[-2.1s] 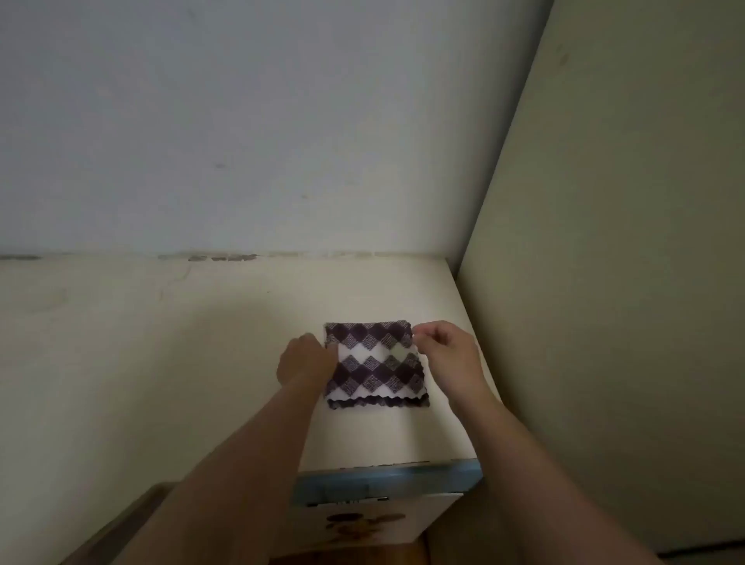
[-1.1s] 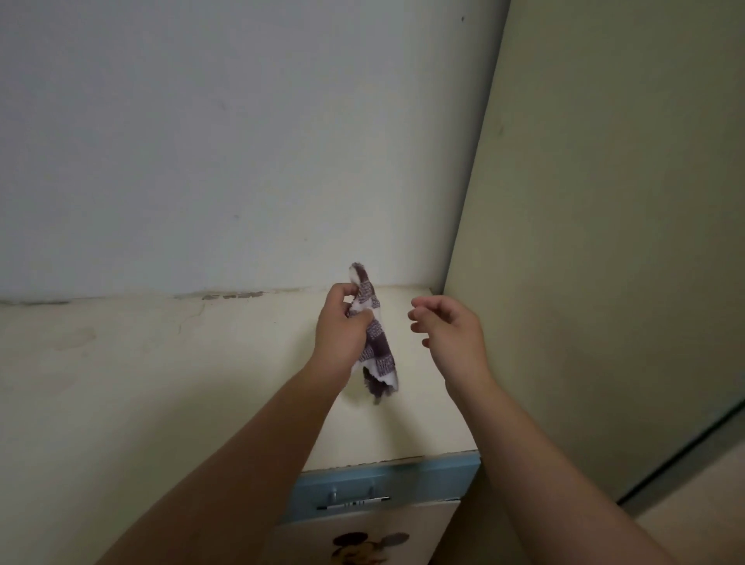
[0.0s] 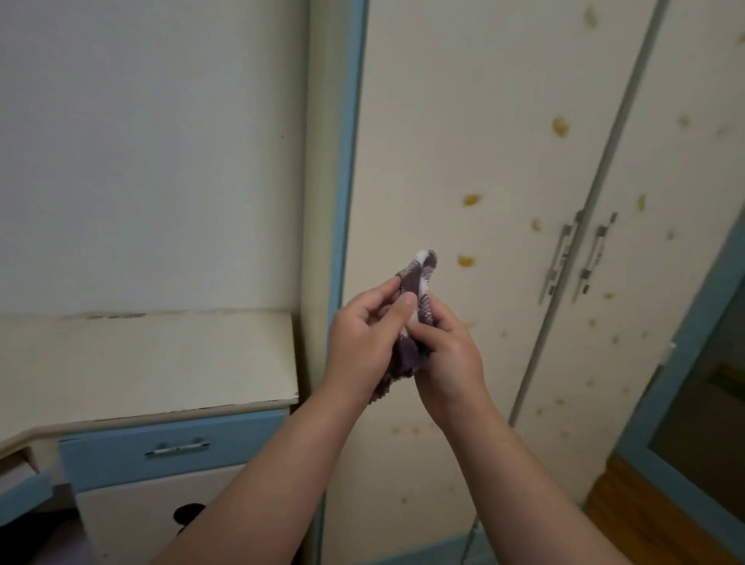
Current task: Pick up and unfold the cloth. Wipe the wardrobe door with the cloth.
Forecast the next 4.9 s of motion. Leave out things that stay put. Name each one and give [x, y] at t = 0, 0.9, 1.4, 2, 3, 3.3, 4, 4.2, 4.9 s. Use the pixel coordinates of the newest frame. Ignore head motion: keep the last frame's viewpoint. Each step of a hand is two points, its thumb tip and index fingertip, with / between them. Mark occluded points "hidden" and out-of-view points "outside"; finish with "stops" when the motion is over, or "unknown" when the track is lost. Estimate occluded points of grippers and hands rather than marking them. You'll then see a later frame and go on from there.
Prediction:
purple and white checkered cloth: [410, 326] [468, 240] [491, 222] [509, 166] [508, 138] [528, 57] [508, 20] [493, 35] outside
left hand: [413, 299]/[408, 273] [415, 183]/[434, 175] [437, 168]/[447, 165] [496, 152]/[470, 101] [514, 144]/[499, 94] [533, 58]/outside [513, 23]/outside [491, 41]/outside outside
right hand: [398, 320]/[387, 285] [524, 199]/[521, 186] [550, 181]/[548, 179] [555, 152]/[574, 125] [521, 138]/[542, 103] [537, 51]/[566, 7] [517, 15]/outside [498, 33]/outside outside

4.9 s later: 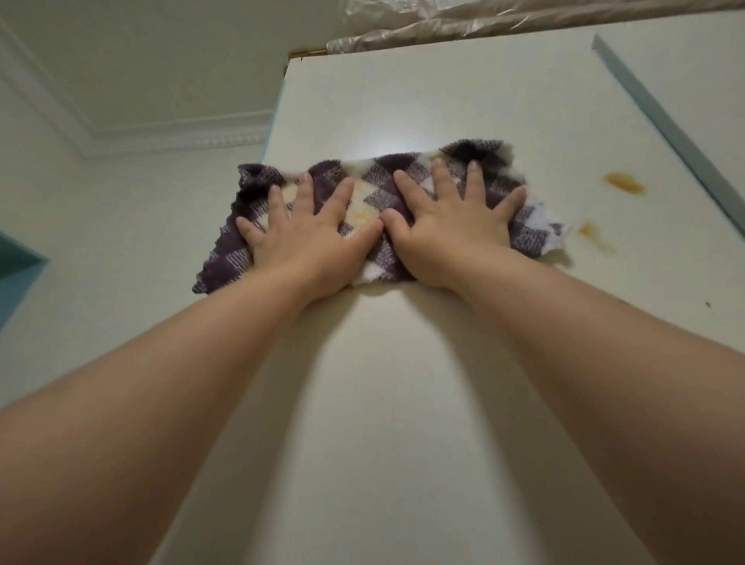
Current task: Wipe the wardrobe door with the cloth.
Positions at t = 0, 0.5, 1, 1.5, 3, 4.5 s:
purple and white checkered cloth: [378, 217] [402, 186] [543, 184] [587, 265] [372, 147] [445, 138]
left hand: [377, 218]/[348, 175] [409, 179]/[377, 146] [561, 176]/[514, 140] [610, 266]/[552, 205] [370, 147]/[348, 119] [456, 136]/[423, 106]
right hand: [387, 205]/[398, 163] [417, 172]/[425, 137] [562, 167]/[565, 132] [617, 252]/[617, 200] [379, 139]/[387, 110] [464, 127]/[475, 97]

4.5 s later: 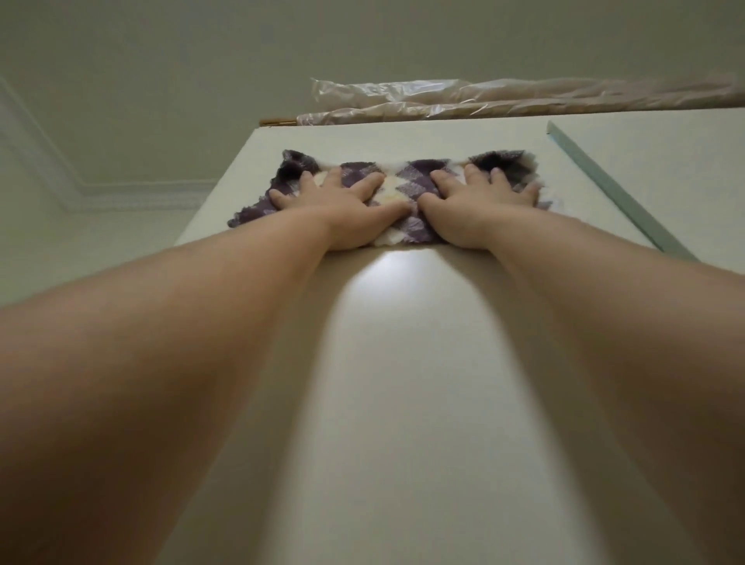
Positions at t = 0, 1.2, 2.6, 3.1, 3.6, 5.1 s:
purple and white checkered cloth: [403, 203] [510, 259] outside [456, 332] [437, 359] [314, 317]
left hand: [411, 200]/[381, 171] [537, 266]/[472, 215] outside/[504, 459] [470, 324]/[412, 259] [447, 354]/[392, 280] [301, 315]/[286, 258]
right hand: [421, 193]/[435, 165] [539, 248]/[537, 206] outside/[620, 447] [470, 304]/[488, 256] [449, 325]/[471, 270] [318, 290]/[344, 242]

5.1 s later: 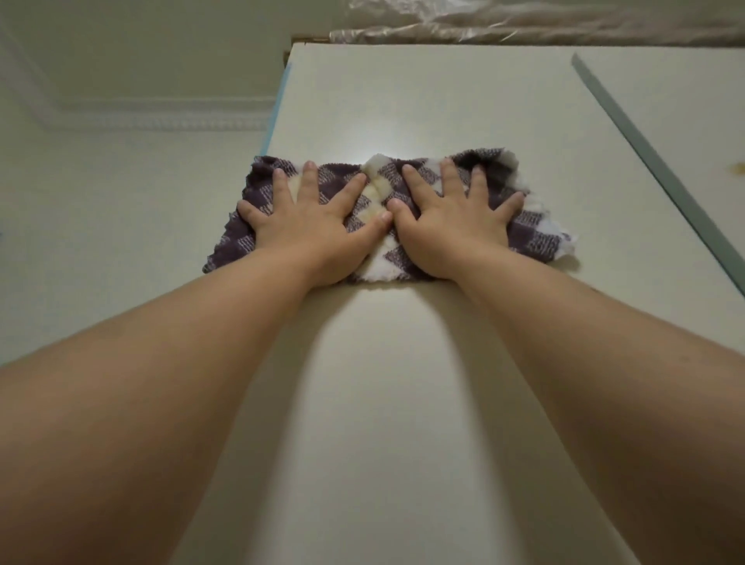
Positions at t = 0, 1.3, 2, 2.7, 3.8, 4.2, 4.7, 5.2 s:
purple and white checkered cloth: [387, 219] outside outside outside outside outside hidden outside
left hand: [388, 213]/[362, 171] outside outside outside outside/[681, 533] outside unknown
right hand: [393, 196]/[407, 159] outside outside outside outside outside unknown

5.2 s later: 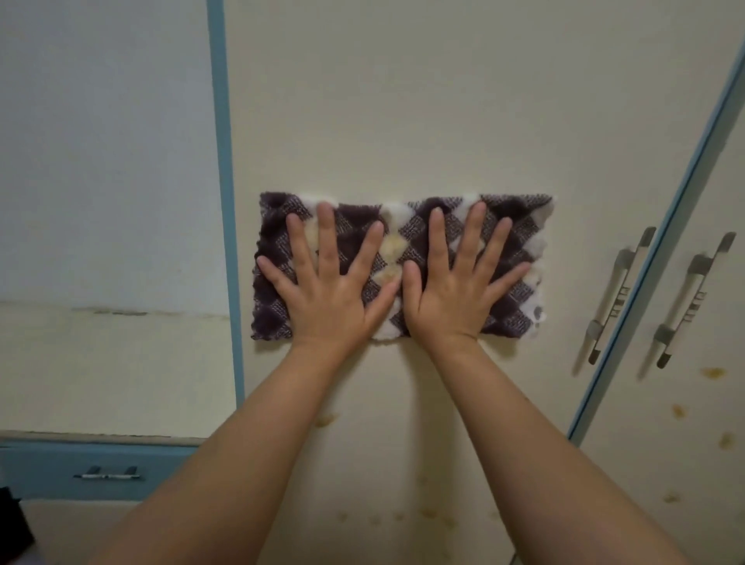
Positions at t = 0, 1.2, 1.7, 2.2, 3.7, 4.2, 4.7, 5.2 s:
purple and white checkered cloth: [399, 269] [491, 405] [507, 379] [430, 401] [487, 477] [345, 509] [364, 493] [459, 509]
left hand: [393, 273]/[365, 215] [490, 415]/[483, 365] [496, 388]/[500, 342] [415, 403]/[408, 359] [479, 486]/[494, 455] [292, 531]/[299, 500] [274, 537]/[243, 493] [258, 504]/[247, 473]
right hand: [410, 251]/[443, 208] [513, 408]/[535, 369] [512, 370]/[545, 329] [423, 385]/[454, 349] [488, 481]/[519, 440] [295, 507]/[340, 442] [336, 483]/[353, 441] [433, 495]/[449, 456]

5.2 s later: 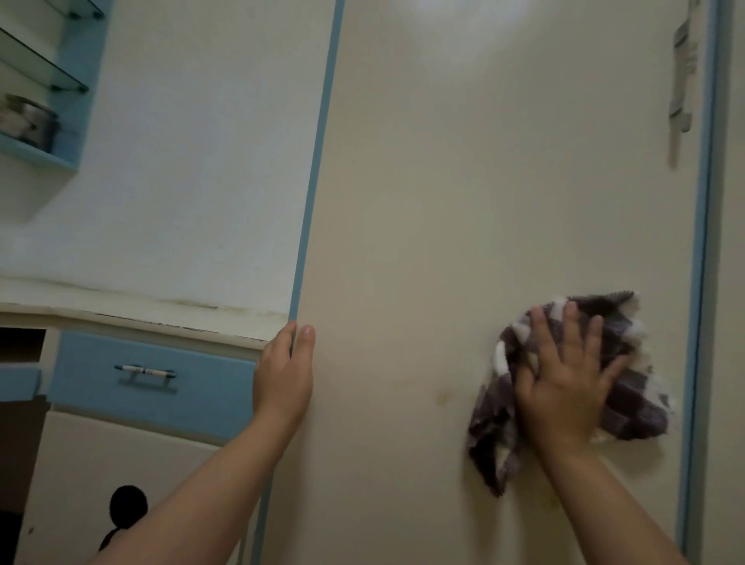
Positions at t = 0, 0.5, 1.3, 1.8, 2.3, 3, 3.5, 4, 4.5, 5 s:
purple and white checkered cloth: [561, 384] [320, 433] [644, 434] outside [368, 486] outside outside outside outside outside
left hand: [303, 325]/[295, 316] [301, 334]/[295, 313] [332, 357]/[289, 334] [308, 347]/[288, 335] [283, 349]/[307, 345] [344, 389]/[281, 340] [328, 459]/[266, 436] [329, 492]/[269, 450] [331, 495]/[268, 449] [324, 493]/[268, 447]
right hand: [520, 357]/[536, 313] [307, 415]/[290, 384] [592, 401]/[594, 354] [545, 547]/[556, 493] [352, 470]/[343, 417] [307, 559]/[292, 506] outside/[340, 550] outside/[585, 564] outside outside/[367, 538]

